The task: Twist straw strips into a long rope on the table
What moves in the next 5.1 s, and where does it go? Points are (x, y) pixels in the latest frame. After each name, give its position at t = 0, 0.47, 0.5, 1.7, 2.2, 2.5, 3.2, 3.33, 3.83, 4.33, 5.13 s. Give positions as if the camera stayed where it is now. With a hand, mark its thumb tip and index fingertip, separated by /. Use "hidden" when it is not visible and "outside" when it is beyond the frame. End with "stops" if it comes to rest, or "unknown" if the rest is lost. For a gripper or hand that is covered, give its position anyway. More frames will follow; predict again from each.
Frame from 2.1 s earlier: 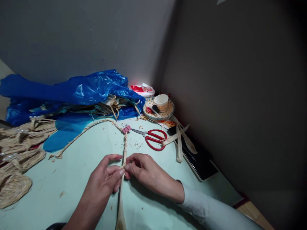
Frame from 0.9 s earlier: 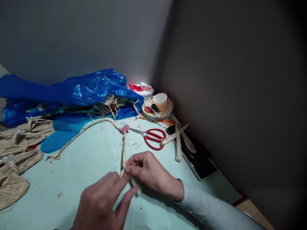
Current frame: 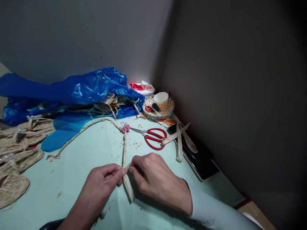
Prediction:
left hand: (129, 169)/(119, 184) (128, 173)/(122, 183) (128, 171)/(123, 182) (127, 171)/(127, 185) (123, 177)/(124, 181) (122, 194)/(130, 184) (134, 167)/(130, 171) (134, 169)/(129, 177) (129, 172)/(124, 185) (125, 171)/(130, 176) (124, 173)/(120, 171)
right hand: (132, 170)/(138, 179) (126, 187)/(125, 189) (127, 188)/(124, 187) (129, 167)/(126, 180) (129, 170)/(129, 175) (128, 170)/(126, 176) (124, 170)/(125, 173) (128, 170)/(126, 176) (128, 180)/(129, 184) (121, 182)/(125, 181) (124, 174)/(124, 188)

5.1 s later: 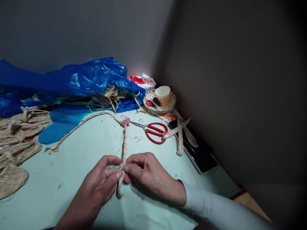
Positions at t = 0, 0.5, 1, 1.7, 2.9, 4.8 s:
pink binder clip: (126, 121) (126, 121) (126, 121) (126, 121) (126, 123) (129, 107)
left hand: (126, 166)/(121, 164) (119, 179)/(125, 177) (122, 182)/(125, 176) (130, 169)/(126, 167) unknown
right hand: (125, 167)/(126, 180) (128, 167)/(140, 180) (126, 168)/(129, 183) (126, 170)/(122, 163) (130, 121)/(129, 121) (129, 106)/(131, 107)

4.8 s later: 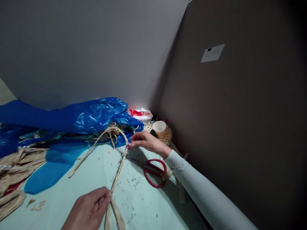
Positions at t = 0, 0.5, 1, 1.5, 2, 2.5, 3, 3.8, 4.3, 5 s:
twisted straw rope: hidden (127, 137) (129, 136) (129, 136) (128, 136) (124, 134) (122, 137) (122, 139) stops
pink binder clip: (129, 146) (137, 128) (129, 155) (127, 159) (126, 160) (121, 155) (121, 160) (125, 159) stops
right hand: (129, 145)/(131, 144) (136, 127)/(138, 128) (130, 154)/(131, 154) (128, 155)/(129, 156) (126, 155)/(127, 157) (122, 152)/(121, 155) (123, 156)/(122, 160) (129, 175)/(127, 181) (118, 195)/(117, 187) (124, 173)/(125, 181)

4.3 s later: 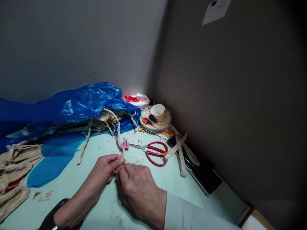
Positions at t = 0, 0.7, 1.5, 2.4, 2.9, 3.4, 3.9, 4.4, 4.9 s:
flat straw strip: (181, 157) (181, 157) (181, 157) (181, 157) (182, 159) (166, 160) (147, 198) (144, 205) (143, 210)
right hand: (123, 178)/(121, 170) (127, 158)/(128, 164) (127, 160)/(126, 161) (133, 166)/(133, 165) (180, 140)/(180, 143) (161, 147)/(161, 149) (137, 167)/(138, 173) (134, 169)/(136, 175) (130, 171)/(132, 174)

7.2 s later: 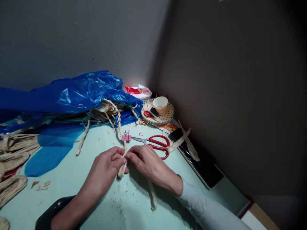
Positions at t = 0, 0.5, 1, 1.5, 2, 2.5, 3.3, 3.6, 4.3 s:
flat straw strip: (151, 189) (155, 195) (153, 187) (154, 191) hidden hidden (133, 197) (131, 196) (135, 210)
left hand: (129, 158)/(128, 157) (130, 163)/(132, 163) (135, 175)/(135, 178) (136, 155)/(133, 161) (135, 156)/(133, 166) (133, 158)/(132, 162) (134, 159)/(125, 153) (127, 158)/(124, 163) (131, 177)/(136, 167)
right hand: (129, 153)/(127, 162) (132, 155)/(129, 161) (132, 155)/(129, 163) (136, 155)/(132, 164) (139, 160)/(136, 160) (128, 170)/(129, 169) (129, 159)/(127, 163) (130, 160)/(131, 162) (131, 160)/(132, 161)

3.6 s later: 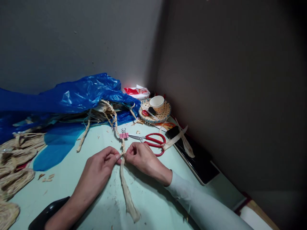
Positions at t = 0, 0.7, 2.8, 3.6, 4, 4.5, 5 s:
flat straw strip: (126, 189) (128, 201) (106, 190) (104, 192) (104, 192) (107, 188) (107, 188)
flat straw strip: (186, 143) (186, 143) (179, 125) (151, 155) (140, 164) (139, 169) (139, 172)
left hand: (122, 153)/(120, 159) (126, 171)/(132, 163) (130, 152)/(127, 162) (130, 151)/(130, 159) (129, 151)/(131, 157) (133, 155)/(132, 153) (131, 154)/(132, 154)
right hand: (126, 156)/(127, 158) (126, 155)/(127, 156) (179, 135)/(180, 136) (152, 149)/(146, 146) (148, 167)/(135, 160) (149, 179)/(131, 167) (149, 189)/(129, 159)

